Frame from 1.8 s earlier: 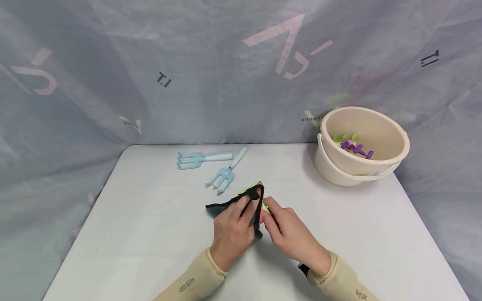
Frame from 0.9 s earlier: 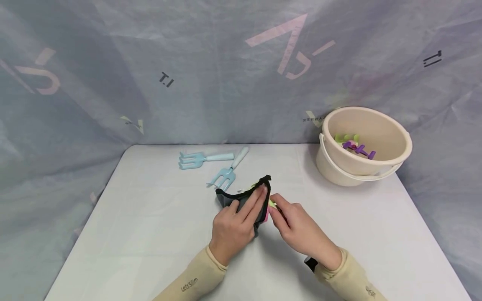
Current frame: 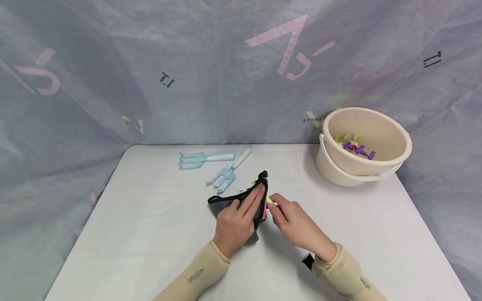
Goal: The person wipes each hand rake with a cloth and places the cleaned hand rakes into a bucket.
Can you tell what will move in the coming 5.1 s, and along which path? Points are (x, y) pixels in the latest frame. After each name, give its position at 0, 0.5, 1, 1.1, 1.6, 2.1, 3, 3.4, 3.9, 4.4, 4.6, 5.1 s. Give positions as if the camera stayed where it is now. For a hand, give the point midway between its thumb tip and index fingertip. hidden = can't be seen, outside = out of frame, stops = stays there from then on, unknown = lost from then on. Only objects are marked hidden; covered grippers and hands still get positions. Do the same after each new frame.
gray and pink cloth: (238, 203) (240, 203) (236, 202) (238, 203) (258, 216) (257, 222) (254, 230) (258, 236) (259, 237) (256, 251) (260, 251) (252, 248)
green hand rake with wooden handle: (270, 201) (275, 199) (281, 197) (279, 197) (272, 201) (276, 194) (258, 208) (261, 209) (270, 208) (270, 207) (279, 202) (275, 215)
left hand: (255, 200) (254, 201) (251, 201) (253, 202) (255, 205) (254, 204) (256, 198) (266, 210) (270, 217) (273, 222) (266, 217) (271, 221)
right hand: (268, 208) (270, 205) (275, 202) (274, 202) (269, 205) (273, 200) (258, 213) (258, 205) (262, 208) (270, 213) (274, 206) (281, 204)

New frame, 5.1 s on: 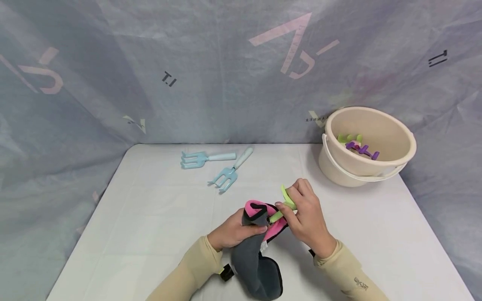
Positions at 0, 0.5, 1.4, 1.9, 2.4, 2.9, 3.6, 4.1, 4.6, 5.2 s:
gray and pink cloth: (255, 248) (261, 246) (253, 248) (253, 248) (251, 245) (251, 245) (241, 241) hidden hidden (245, 230)
green hand rake with wooden handle: (277, 215) (283, 204) (291, 205) (321, 174) (398, 153) (368, 138) stops
light blue hand rake: (233, 170) (233, 170) (233, 170) (233, 170) (233, 170) (233, 170) (233, 170) (235, 173) (259, 167) (254, 184)
left hand: (273, 221) (269, 212) (260, 222) (264, 217) (259, 208) (258, 207) (237, 206) unknown
right hand: (284, 204) (295, 193) (312, 182) (358, 164) (406, 144) (382, 147) (273, 154) (246, 166) (270, 175) (262, 202)

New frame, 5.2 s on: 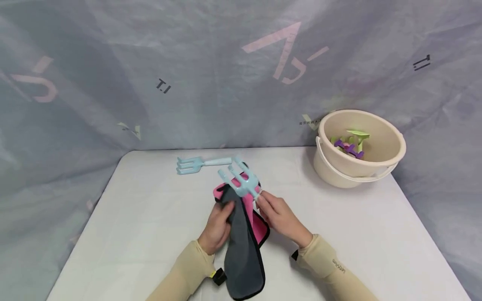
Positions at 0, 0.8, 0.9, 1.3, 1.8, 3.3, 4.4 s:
gray and pink cloth: (242, 234) (230, 233) (228, 233) (228, 229) (221, 223) (233, 227) (204, 196)
light blue hand rake: (250, 187) (241, 199) (241, 199) (241, 202) (244, 198) (239, 203) (243, 201)
left hand: (234, 194) (221, 192) (219, 191) (212, 187) (199, 182) (219, 189) (204, 184)
right hand: (258, 205) (251, 217) (251, 217) (252, 218) (256, 213) (246, 219) (257, 213)

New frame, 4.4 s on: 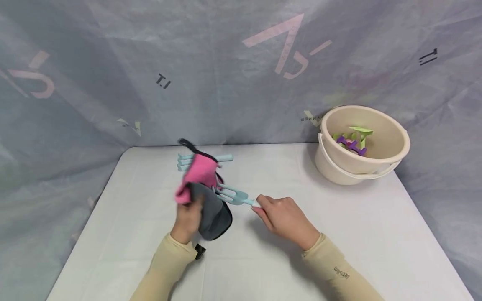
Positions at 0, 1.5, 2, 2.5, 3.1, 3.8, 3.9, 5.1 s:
gray and pink cloth: (205, 194) (216, 217) (202, 210) (238, 227) (240, 236) (241, 239) (239, 238) (254, 257)
light blue hand rake: (245, 199) (242, 215) (253, 203) (243, 201) (232, 194) (241, 192) (241, 192) (271, 221)
left hand: (204, 182) (222, 209) (178, 176) (227, 190) (237, 197) (236, 198) (234, 197) (272, 233)
right hand: (258, 210) (258, 222) (265, 216) (254, 216) (250, 215) (249, 214) (249, 212) (260, 199)

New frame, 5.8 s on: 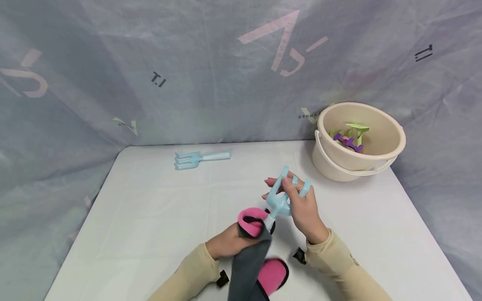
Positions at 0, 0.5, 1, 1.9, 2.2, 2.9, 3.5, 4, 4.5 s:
gray and pink cloth: (253, 255) (253, 249) (251, 249) (243, 243) (242, 243) (239, 241) (238, 243) (234, 243) (231, 241)
light blue hand rake: (276, 209) (284, 200) (290, 199) (388, 140) (387, 138) (354, 137) stops
left hand: (266, 232) (265, 226) (261, 244) (251, 215) (248, 213) (244, 209) (244, 216) (233, 220) (230, 219)
right hand: (276, 183) (289, 176) (298, 169) (406, 134) (391, 135) (368, 141) (357, 142) (277, 168) (237, 158)

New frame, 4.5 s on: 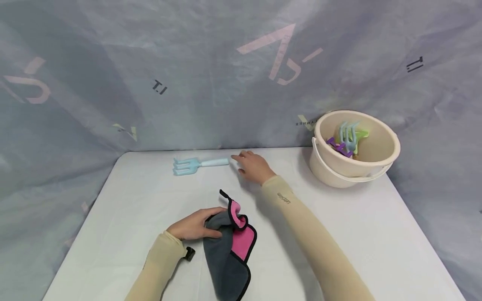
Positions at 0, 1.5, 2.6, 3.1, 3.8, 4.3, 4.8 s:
gray and pink cloth: (230, 247) (229, 247) (219, 222) (198, 206) (198, 210) (207, 203) (240, 208)
light blue hand rake: (201, 164) (270, 184) (281, 175) (291, 168) (283, 171) (268, 176) (253, 191)
left hand: (229, 224) (230, 225) (208, 185) (178, 177) (184, 176) (199, 166) (234, 179)
right hand: (235, 163) (284, 200) (289, 187) (295, 180) (287, 184) (274, 191) (261, 206)

